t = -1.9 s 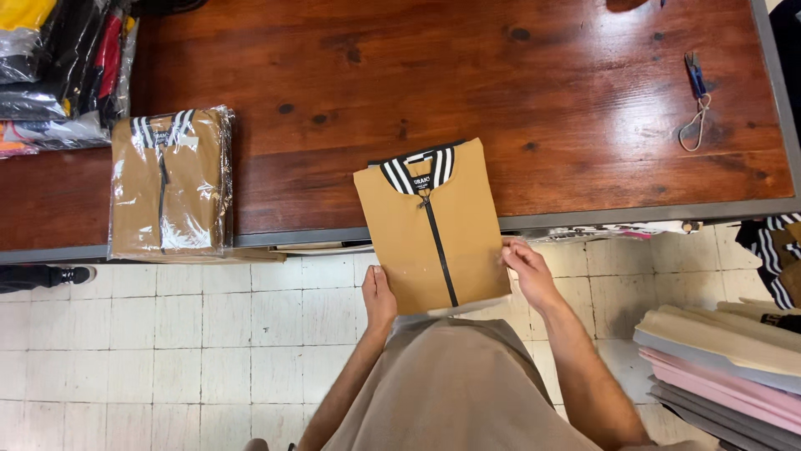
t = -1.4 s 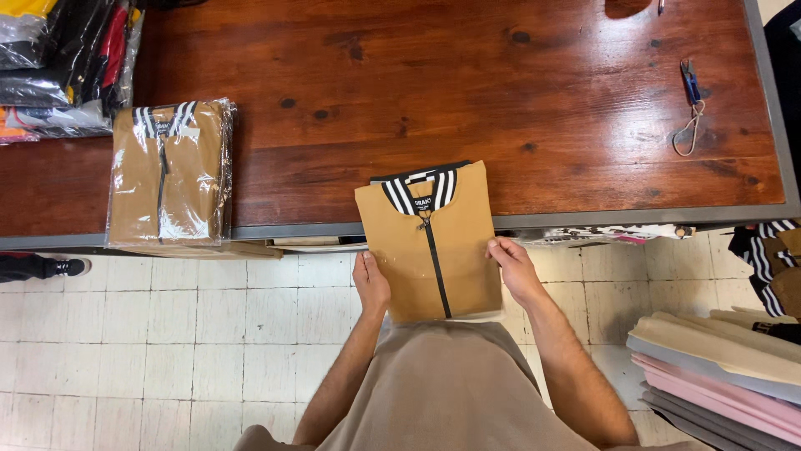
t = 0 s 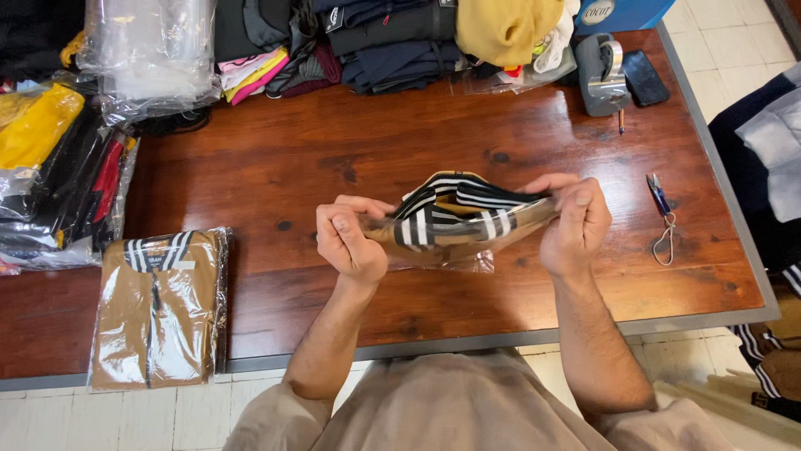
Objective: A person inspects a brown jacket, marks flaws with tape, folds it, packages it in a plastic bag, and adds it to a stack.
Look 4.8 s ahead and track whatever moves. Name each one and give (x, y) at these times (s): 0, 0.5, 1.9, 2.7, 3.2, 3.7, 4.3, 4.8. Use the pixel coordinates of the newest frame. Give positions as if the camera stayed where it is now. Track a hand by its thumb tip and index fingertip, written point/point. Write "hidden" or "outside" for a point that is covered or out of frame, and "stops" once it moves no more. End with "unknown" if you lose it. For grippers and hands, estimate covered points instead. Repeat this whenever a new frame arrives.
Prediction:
brown jacket in clear plastic bag: (448, 228) (473, 163) (450, 175) stops
left hand: (335, 220)/(361, 225) (345, 75)/(375, 85) (447, 261)/(453, 219) (433, 249)/(443, 238) (439, 256)/(440, 234) (430, 246)/(438, 234) (428, 240)/(435, 230) (416, 260)/(429, 249)
right hand: (591, 197)/(559, 219) (619, 52)/(587, 82) (489, 255)/(485, 229) (495, 250)/(473, 243) (471, 293)/(456, 281) (443, 296)/(432, 271) (421, 291)/(421, 261) (478, 282)/(467, 266)

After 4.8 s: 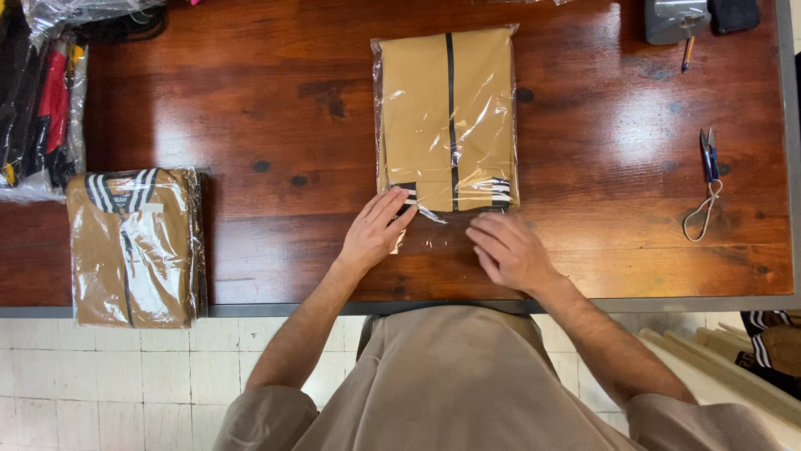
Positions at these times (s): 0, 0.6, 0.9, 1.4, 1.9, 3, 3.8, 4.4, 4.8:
brown jacket in clear plastic bag: (447, 121) (448, 123) (449, 122) (445, 135) (447, 142) (446, 140) (446, 131) (460, 234) (459, 223)
left hand: (406, 221)/(421, 211) (378, 247)/(408, 225) (382, 241)/(405, 225) (382, 222)/(389, 221) (378, 221)/(379, 228) (384, 215)/(380, 219) (385, 209)/(394, 194) (380, 118)/(382, 128) (409, 122)/(394, 136)
right hand: (473, 253)/(462, 234) (515, 243)/(498, 220) (507, 225)/(500, 222) (520, 213)/(514, 221) (512, 206)/(517, 225) (477, 241)/(508, 195) (511, 199)/(506, 189) (565, 115)/(589, 92) (517, 113)/(537, 113)

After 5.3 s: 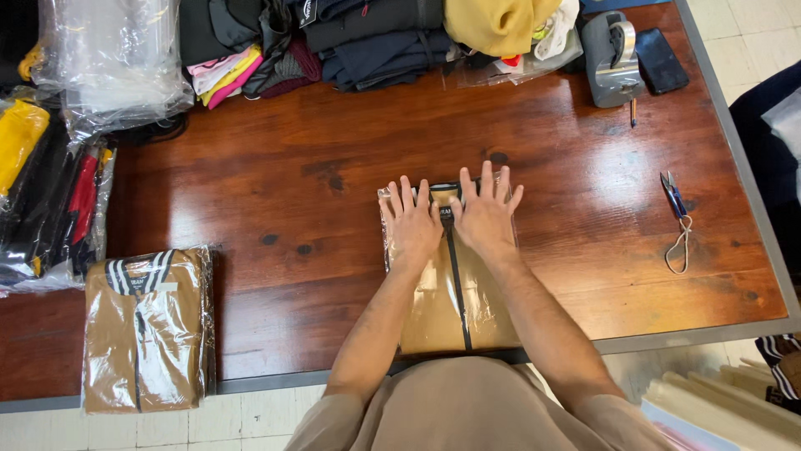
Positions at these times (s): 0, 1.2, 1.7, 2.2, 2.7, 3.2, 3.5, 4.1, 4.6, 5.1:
left hand: (432, 208)/(421, 186) (438, 207)/(424, 182) (429, 209)/(402, 189) (430, 201)/(402, 189) (432, 201)/(403, 188) (432, 201)/(403, 188) (432, 201)/(403, 187) (432, 201)/(403, 188) (383, 218)/(345, 208) (457, 306)/(430, 270)
right hand: (454, 202)/(465, 177) (443, 205)/(455, 181) (449, 217)/(465, 186) (442, 212)/(462, 187) (441, 210)/(460, 186) (439, 211)/(461, 186) (438, 210)/(460, 185) (439, 209)/(461, 186) (450, 206)/(478, 176) (476, 292)/(493, 251)

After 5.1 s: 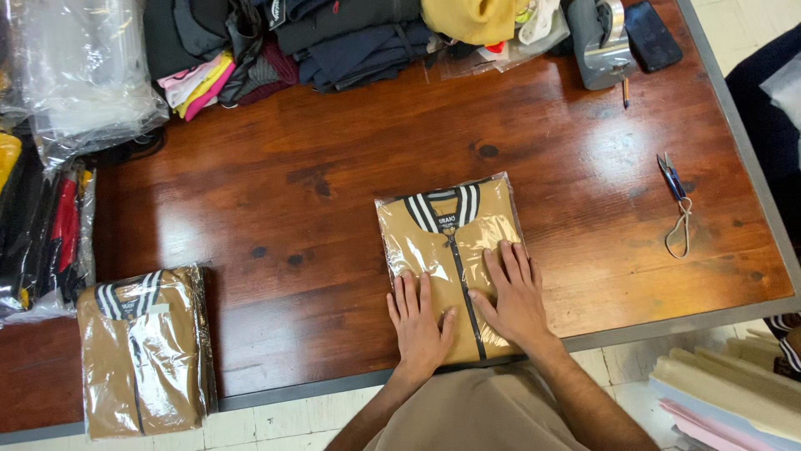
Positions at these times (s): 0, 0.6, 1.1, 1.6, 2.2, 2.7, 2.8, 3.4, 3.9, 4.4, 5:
brown jacket in clear plastic bag: (456, 272) (483, 263) stops
red tape dispenser: hidden outside outside outside (573, 86) (572, 81) (574, 83) (574, 84) (577, 88) (569, 106) (569, 106)
small piece of masking tape: hidden hidden hidden hidden hidden hidden hidden (590, 133) (584, 158) (524, 214) (502, 216)
left hand: (455, 314)/(425, 279) (391, 270)/(377, 264) (398, 273)/(382, 267) (450, 228)/(433, 213) (502, 248)/(490, 232) (587, 155)/(568, 102) (586, 141)/(575, 96) (601, 108)/(549, 105) (595, 117)/(545, 112) (458, 216)/(429, 190) (456, 217)/(425, 192)
right hand: (474, 299)/(488, 256) (663, 107)/(653, 108) outside outside (555, 136)/(585, 118) (580, 94)/(578, 107) (582, 99)/(580, 112) (586, 131)/(582, 140) (581, 156)/(575, 162) (520, 210)/(515, 190) (509, 213)/(531, 195)

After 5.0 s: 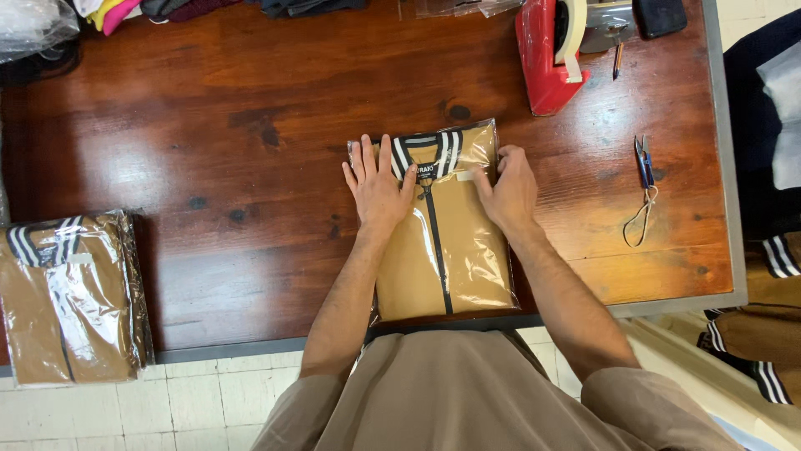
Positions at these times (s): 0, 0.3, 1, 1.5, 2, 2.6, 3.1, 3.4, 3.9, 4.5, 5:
orange ballpoint pen: (617, 58) (617, 58) (617, 58) (603, 109) (504, 194) (498, 199) (502, 198) (498, 197) (499, 198) (502, 198) (522, 188)
left hand: (418, 171)/(387, 139) (420, 173)/(392, 138) (478, 208)/(463, 146) (477, 206)/(460, 146) (465, 207)/(460, 149) (463, 208)/(460, 150) (464, 207)/(460, 150) (462, 208)/(460, 150) (466, 208)/(460, 150) stops
right hand: (475, 172)/(501, 154) (578, 113)/(592, 103) (606, 121)/(617, 116) (591, 138)/(594, 147) (474, 187)/(475, 178) (469, 190)/(470, 184) (470, 191)/(469, 185) (470, 191)/(470, 186) (472, 190)/(472, 184) (476, 190)/(477, 185) (496, 180)/(495, 178)

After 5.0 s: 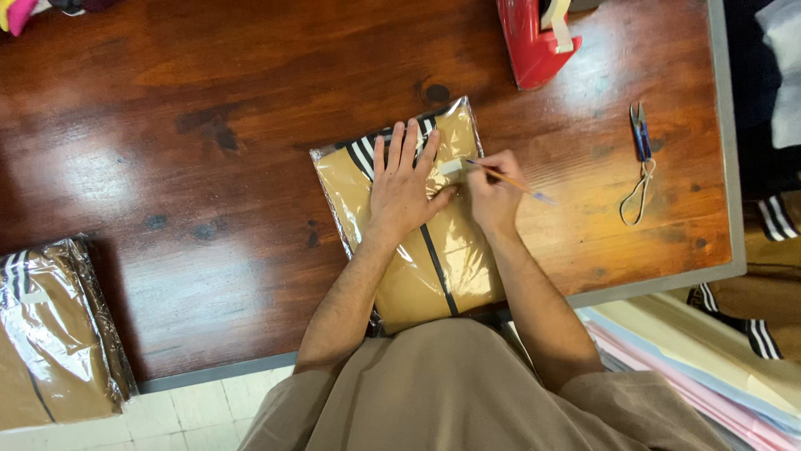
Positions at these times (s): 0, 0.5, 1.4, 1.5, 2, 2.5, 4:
brown jacket in clear plastic bag: (412, 217) (422, 224) (406, 234) (405, 237) (404, 229) (404, 226) (337, 259)
orange ballpoint pen: (509, 180) (560, 88) stops
small piece of masking tape: (451, 165) (448, 167) (353, 196) (351, 200) hidden hidden (269, 244)
left hand: (453, 200)/(438, 138) (336, 161)/(289, 146) (324, 282)/(300, 287) (345, 238)/(305, 215) (388, 198)/(351, 165) (388, 199)/(350, 165) (271, 333)/(262, 322)
right hand: (481, 170)/(479, 169) (530, 128)/(552, 127) (427, 238)/(452, 196) (423, 225)/(450, 181) (402, 216)/(435, 170) (404, 216)/(436, 167) (399, 246)/(416, 222)

